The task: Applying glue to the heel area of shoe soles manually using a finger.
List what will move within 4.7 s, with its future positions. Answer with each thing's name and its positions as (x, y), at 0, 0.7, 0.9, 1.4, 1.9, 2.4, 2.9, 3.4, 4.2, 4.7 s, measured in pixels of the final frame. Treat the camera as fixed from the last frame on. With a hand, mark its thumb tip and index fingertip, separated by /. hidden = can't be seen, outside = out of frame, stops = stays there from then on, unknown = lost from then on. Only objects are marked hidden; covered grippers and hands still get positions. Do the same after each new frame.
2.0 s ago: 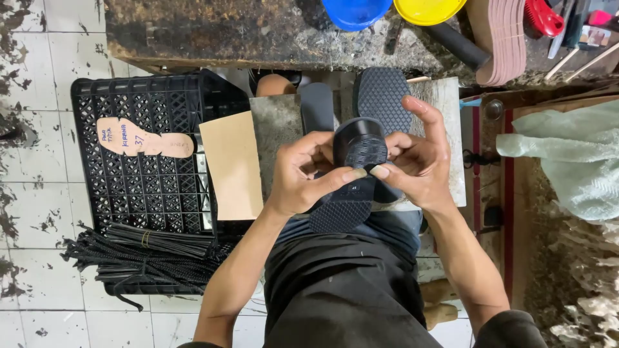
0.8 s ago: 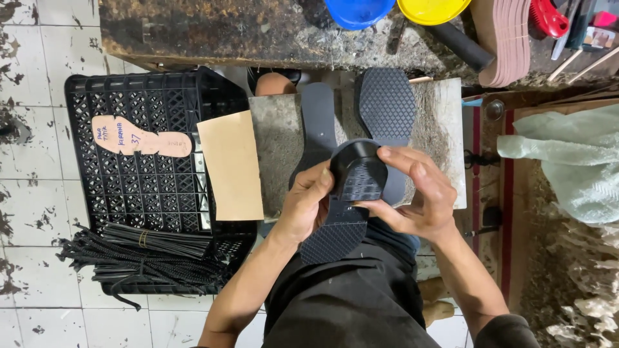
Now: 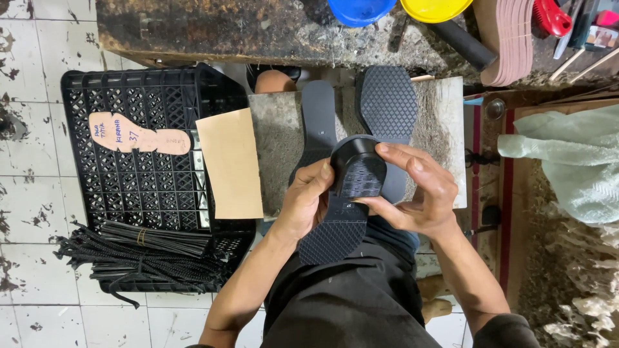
black sole with block heel: (344, 202) (347, 193) (346, 184) (346, 185) (338, 150) outside outside outside stops
left hand: (328, 168)/(348, 157) (329, 148)/(347, 134) (353, 159)/(343, 135) (349, 152)/(342, 135) (344, 142)/(331, 102) outside unknown
right hand: (359, 195)/(412, 156) (372, 167)/(400, 104) (372, 160)/(392, 104) (369, 156)/(387, 103) (359, 145)/(398, 72) (346, 51)/(362, 6) (341, 18)/outside (373, 21)/outside (386, 14)/outside unknown

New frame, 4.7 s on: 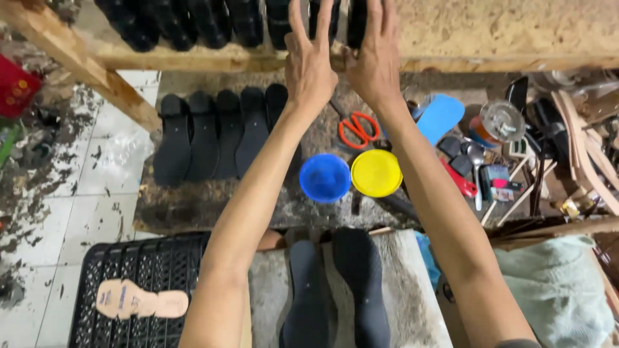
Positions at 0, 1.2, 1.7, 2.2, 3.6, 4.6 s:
black heel block: hidden (320, 154) (276, 198) (285, 231) (316, 309) (312, 322)
black heel block: hidden (281, 157) (251, 202) stops
stack of black heel blocks: hidden (281, 177) (256, 215) stops
stack of black heel blocks: hidden (314, 174) (277, 212) stops
left hand: (315, 64)/outside (292, 189)/(289, 158) (265, 231)/(257, 204) (258, 248)/(253, 227) (300, 327)/(299, 294) (290, 332)/(297, 297)
right hand: (349, 43)/outside (312, 178)/(316, 155) (274, 219)/(266, 198) (285, 244)/(296, 222) outside/(306, 306) outside/(321, 316)

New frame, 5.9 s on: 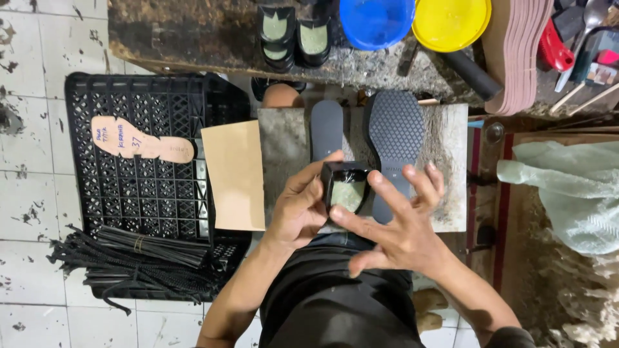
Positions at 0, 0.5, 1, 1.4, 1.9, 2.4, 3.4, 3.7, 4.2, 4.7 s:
black rubber sole: (327, 133) (327, 133) (327, 133) (327, 133) (327, 133) (326, 167) (343, 211) (347, 220) (353, 218) (360, 220)
black heel block: (346, 189) (349, 184) (357, 200) (353, 203) (362, 188) (365, 161) (376, 179) (366, 186) (369, 185) (367, 193)
left hand: (322, 184)/(340, 156) (321, 181)/(339, 152) (331, 186)/(353, 162) (332, 201)/(350, 163) (336, 158)/(329, 147) (339, 139)/(316, 104) (326, 166)/(346, 150) (335, 181)/(354, 171) (340, 184)/(359, 174) (340, 199)/(355, 183)
right hand: (344, 268)/(343, 203) (349, 258)/(352, 196) (347, 262)/(346, 196) (393, 226)/(389, 164) (371, 210)/(365, 141) (379, 167)/(390, 124) (376, 214)/(434, 140) (361, 216)/(430, 169) (364, 213)/(430, 166) (368, 220)/(436, 186)

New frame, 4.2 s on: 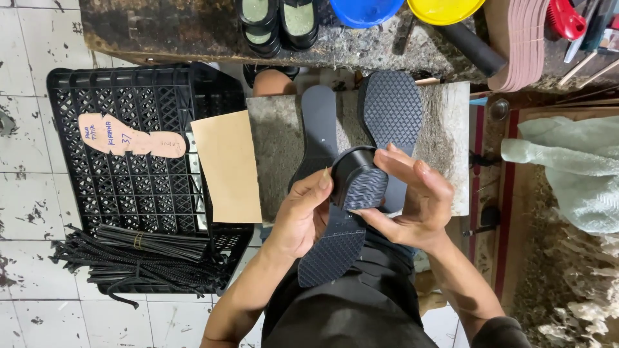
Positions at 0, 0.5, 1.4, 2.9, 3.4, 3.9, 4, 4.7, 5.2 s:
black rubber sole: (339, 220) (344, 224) (347, 209) (346, 217) (346, 216) (339, 187) (336, 184) outside outside
black heel block: (360, 181) (360, 188) (359, 174) (357, 183) (357, 179) (343, 132) (339, 130) hidden hidden
left hand: (332, 179)/(351, 168) (332, 194)/(348, 177) (337, 180)/(344, 157) (353, 215)/(349, 177) (352, 211)/(349, 178) (341, 147)/(334, 133) (336, 144)/(329, 129) (216, 29)/outside outside
right hand: (357, 209)/(424, 158) (362, 216)/(430, 179) (371, 194)/(398, 126) (376, 207)/(407, 129) (378, 205)/(408, 134) (361, 146)/(381, 101) (356, 143)/(377, 96) outside outside

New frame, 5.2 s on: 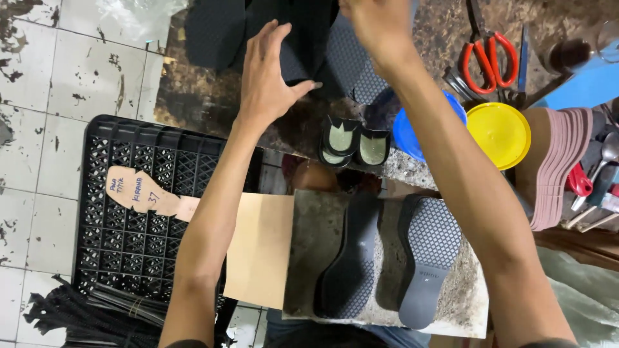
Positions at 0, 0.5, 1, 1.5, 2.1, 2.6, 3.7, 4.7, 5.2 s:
black rubber sole: (305, 39) (304, 72) (304, 72) (304, 72) (304, 72) hidden hidden hidden hidden
black heel block: (340, 137) (340, 137) (335, 139) (371, 262) (393, 289) (395, 307) (409, 332) (396, 323) (409, 330)
left hand: (313, 80)/(290, 28) (325, 82)/(305, 37) (362, 176)/(352, 130) (388, 281)/(382, 241) (384, 314)/(396, 277) (386, 339)/(399, 306) outside/(424, 326) outside/(412, 314) outside/(425, 317)
right hand: outside/(366, 10) (433, 163)/(459, 131) (424, 184)/(459, 141) (435, 196)/(457, 166) outside outside outside outside outside

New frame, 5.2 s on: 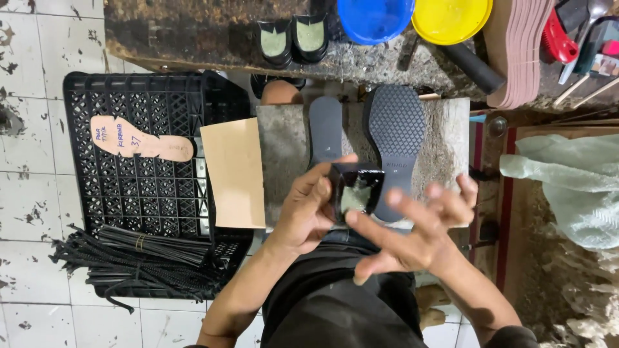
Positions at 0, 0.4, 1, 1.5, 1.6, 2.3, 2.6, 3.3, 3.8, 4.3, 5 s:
black rubber sole: (325, 133) (325, 133) (325, 133) (325, 164) (326, 165) (336, 202) (348, 222) (357, 213) (366, 210) (364, 206) (358, 194)
black heel block: (356, 193) (352, 195) (348, 222) (379, 184) (381, 184) (386, 180) (368, 186) (370, 180) (372, 190) (368, 178) (362, 146)
left hand: (326, 181)/(353, 160) (324, 179)/(354, 163) (345, 222)/(356, 175) (346, 138)/(311, 96) (346, 138)/(317, 97) (316, 154)/(349, 144) (338, 177)/(358, 163) (348, 182)/(366, 168) (344, 190)/(363, 178) (344, 180)/(360, 164) (360, 160)/(353, 143)
right hand: (350, 276)/(349, 207) (353, 282)/(351, 207) (373, 231)/(347, 162) (403, 198)/(392, 128) (407, 193)/(396, 129) (390, 207)/(440, 126) (363, 217)/(447, 166) (362, 212)/(444, 172) (372, 217)/(440, 184) (382, 205)/(410, 134) (380, 159)/(391, 114)

